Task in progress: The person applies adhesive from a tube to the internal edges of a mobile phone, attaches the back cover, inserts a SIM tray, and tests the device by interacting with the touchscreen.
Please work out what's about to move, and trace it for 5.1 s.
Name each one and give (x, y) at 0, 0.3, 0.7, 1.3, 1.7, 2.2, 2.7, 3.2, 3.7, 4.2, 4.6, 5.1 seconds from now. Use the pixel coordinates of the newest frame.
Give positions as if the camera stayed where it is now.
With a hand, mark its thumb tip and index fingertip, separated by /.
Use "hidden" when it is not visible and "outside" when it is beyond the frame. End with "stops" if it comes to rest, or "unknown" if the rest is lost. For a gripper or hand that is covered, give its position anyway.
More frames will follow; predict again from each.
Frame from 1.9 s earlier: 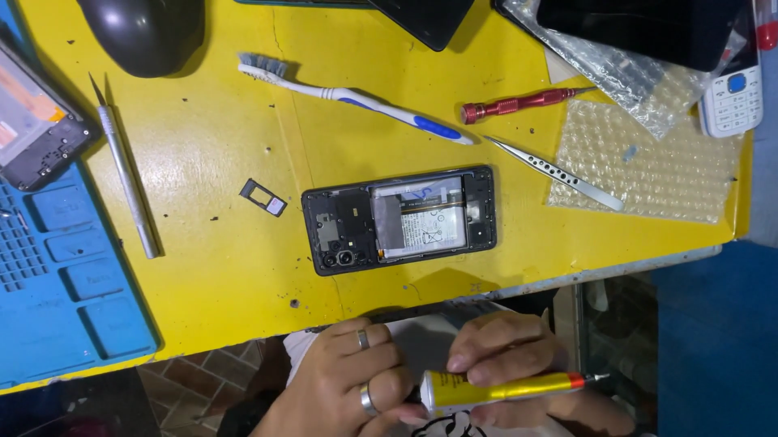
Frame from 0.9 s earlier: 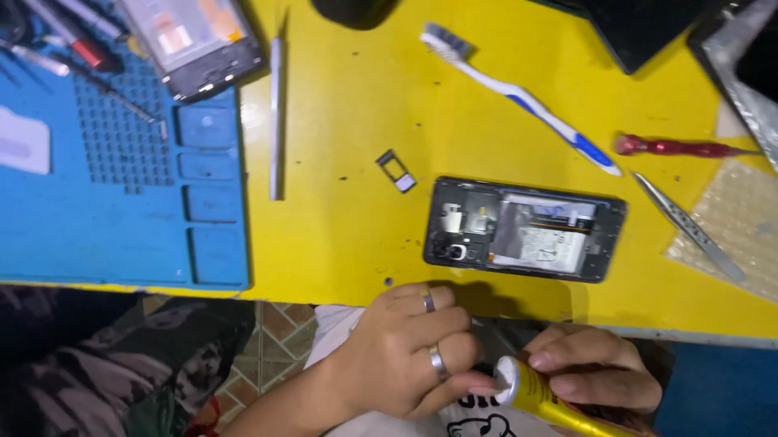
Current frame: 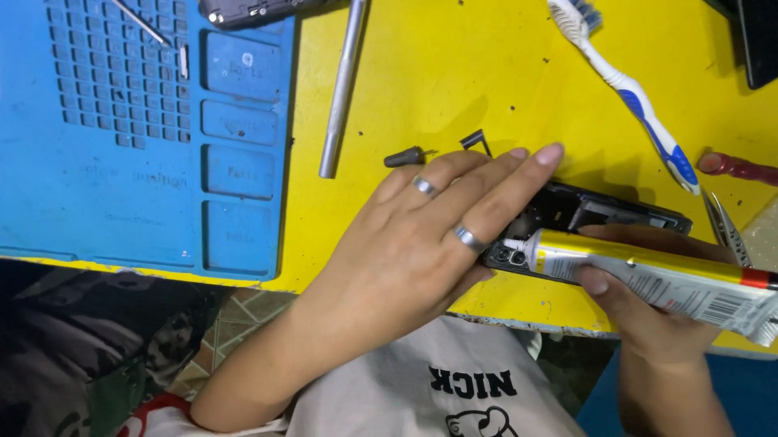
yellow and silver adhesive tube: (656, 279) (651, 277) (655, 282) (654, 294) (657, 295) (661, 284) (667, 268) (674, 256) (684, 242) (689, 230) (695, 227) (703, 229)
left hand: (488, 232)/(542, 155) (472, 261)/(526, 131) (480, 261)/(522, 124) (483, 264)/(522, 128) (486, 264)/(522, 129) (489, 264)/(524, 131) (485, 266)/(531, 131) (485, 278)/(531, 133) (490, 280)/(536, 133) (482, 273)/(539, 145) (495, 279)/(542, 140) (528, 276)/(548, 141)
right hand: (579, 268)/(598, 240) (577, 267)/(592, 238) (577, 265)/(609, 240) (581, 268)/(600, 240) (584, 263)/(602, 237) (585, 254)/(610, 229) (596, 241)/(622, 218) (606, 233)/(630, 201) (617, 216)/(639, 187) (633, 204)/(653, 188) (642, 196)/(659, 187) (647, 213)/(665, 178)

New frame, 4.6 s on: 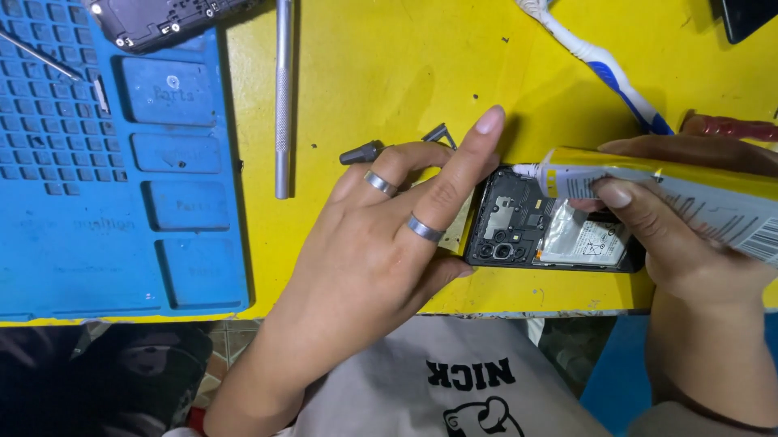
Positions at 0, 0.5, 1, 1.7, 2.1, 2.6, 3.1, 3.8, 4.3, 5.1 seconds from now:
yellow and silver adhesive tube: (669, 197) (678, 198) (694, 196) (704, 200) (714, 203) (724, 207) (729, 209) (736, 213) (742, 215) (761, 224)
left hand: (466, 275)/(485, 129) (495, 272)/(489, 131) (475, 271)/(486, 124) (476, 270)/(486, 126) (481, 267)/(488, 125) (478, 269)/(489, 125) (479, 266)/(485, 123) (482, 257)/(478, 119) (478, 259)/(471, 118) (479, 262)/(463, 116)
right hand: (612, 170)/(628, 158) (619, 186)/(635, 147) (636, 176)/(696, 145) (652, 186)/(675, 168) (659, 199)/(641, 199) (670, 201)/(652, 191) (678, 206)/(664, 190) (683, 206)/(667, 205) (694, 212)/(692, 194) (727, 217)/(729, 191)

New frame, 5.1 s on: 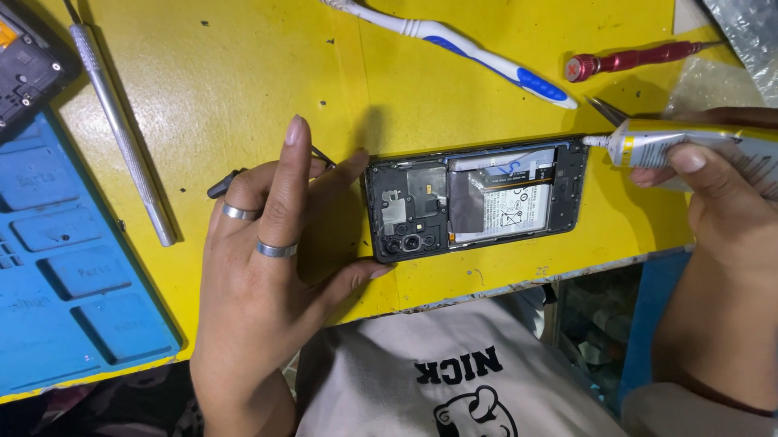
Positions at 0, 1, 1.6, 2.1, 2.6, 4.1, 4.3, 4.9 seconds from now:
yellow and silver adhesive tube: (708, 151) (714, 171) (715, 201) (709, 219) (707, 244) (676, 252) (668, 251) (646, 252)
left hand: (387, 263)/(293, 135) (385, 260)/(287, 125) (390, 252)/(281, 110) (393, 250)/(281, 102) (392, 245)/(284, 96) (390, 242)/(276, 92) (389, 242)/(279, 90) (390, 244)/(278, 99)
right hand: (668, 152)/(670, 122) (673, 164)/(679, 140) (667, 193)/(679, 164) (654, 211)/(676, 180) (650, 227)/(669, 201) (607, 236)/(620, 205) (597, 234)/(610, 205) (575, 237)/(586, 207)

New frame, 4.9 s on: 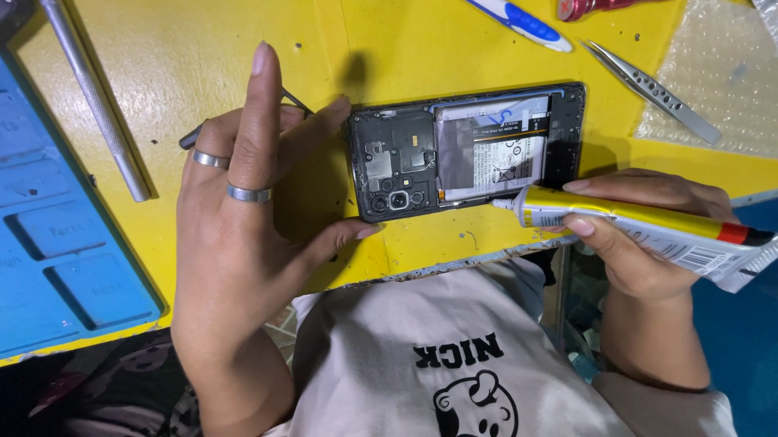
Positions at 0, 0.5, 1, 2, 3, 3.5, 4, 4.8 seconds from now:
yellow and silver adhesive tube: (644, 228) (630, 230) (604, 232) (542, 239) (538, 219) hidden hidden (756, 243)
small black tube cap: (190, 138) (190, 138) (190, 138) (190, 138) (190, 138) hidden hidden (215, 158)
left hand: (380, 222)/(259, 68) (389, 226)/(265, 69) (392, 228)/(262, 78) (395, 232)/(274, 90) (389, 242)/(278, 94) (338, 203)/(268, 132) (278, 148)/(250, 109) (239, 146)/(220, 136)
right hand: (571, 216)/(583, 185) (558, 223)/(568, 186) (534, 221)/(541, 192) (467, 233)/(475, 201) (458, 197)/(473, 170) unknown

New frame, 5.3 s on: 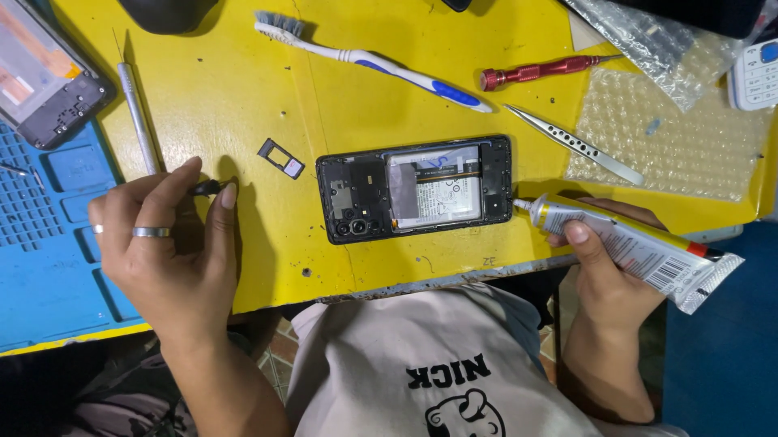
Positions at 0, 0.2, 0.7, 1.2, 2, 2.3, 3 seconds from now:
yellow and silver adhesive tube: (630, 245) (630, 248) (621, 241) (698, 266) (628, 313) (601, 312) (590, 299)
small black tube cap: (207, 188) (206, 189) (179, 201) (207, 219) (456, 316) (451, 317) (453, 310)
left hand: (226, 181)/(197, 165) (226, 184)/(194, 165) (168, 199)/(164, 179) (225, 216)/(197, 219) (462, 330)/(454, 311) (459, 331)/(443, 318) (455, 320)/(441, 312)
right hand: (575, 225)/(615, 208) (580, 227)/(641, 203) (588, 226)/(623, 215) (713, 279)/(696, 234) (614, 320)/(590, 279) (582, 320)/(559, 282) (576, 305)/(556, 269)

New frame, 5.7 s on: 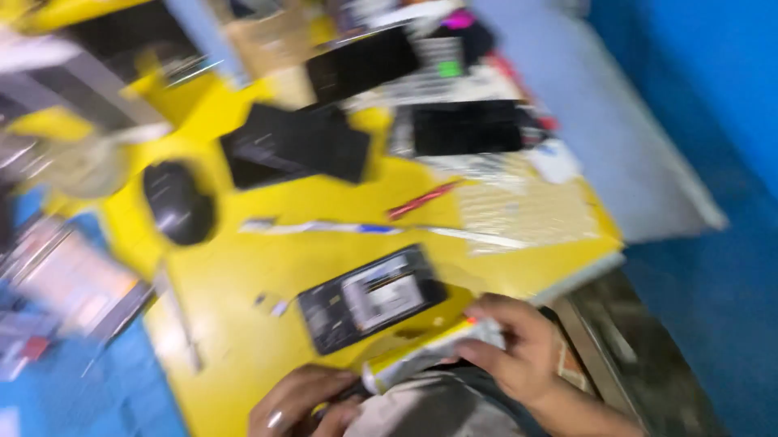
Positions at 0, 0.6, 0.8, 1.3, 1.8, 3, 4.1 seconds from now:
yellow and silver adhesive tube: (432, 352) (361, 368) (335, 387) (91, 389) (50, 394) stops
small black tube cap: (353, 391) (259, 423) (242, 435) outside hidden outside outside
black phone back cover: (310, 143) (310, 143) (310, 143) (312, 136) (369, 86) (315, 286) (303, 280)
left hand: (356, 396)/(348, 381) (273, 422)/(252, 415) outside/(225, 434) outside outside (267, 351)/(281, 336) (277, 337)/(287, 347)
right hand: (457, 349)/(463, 315) (399, 376)/(376, 339) (378, 407)/(348, 343) (341, 189)/(327, 122) (401, 104)/(403, 99) (383, 312)/(369, 285) (336, 334)/(318, 247)

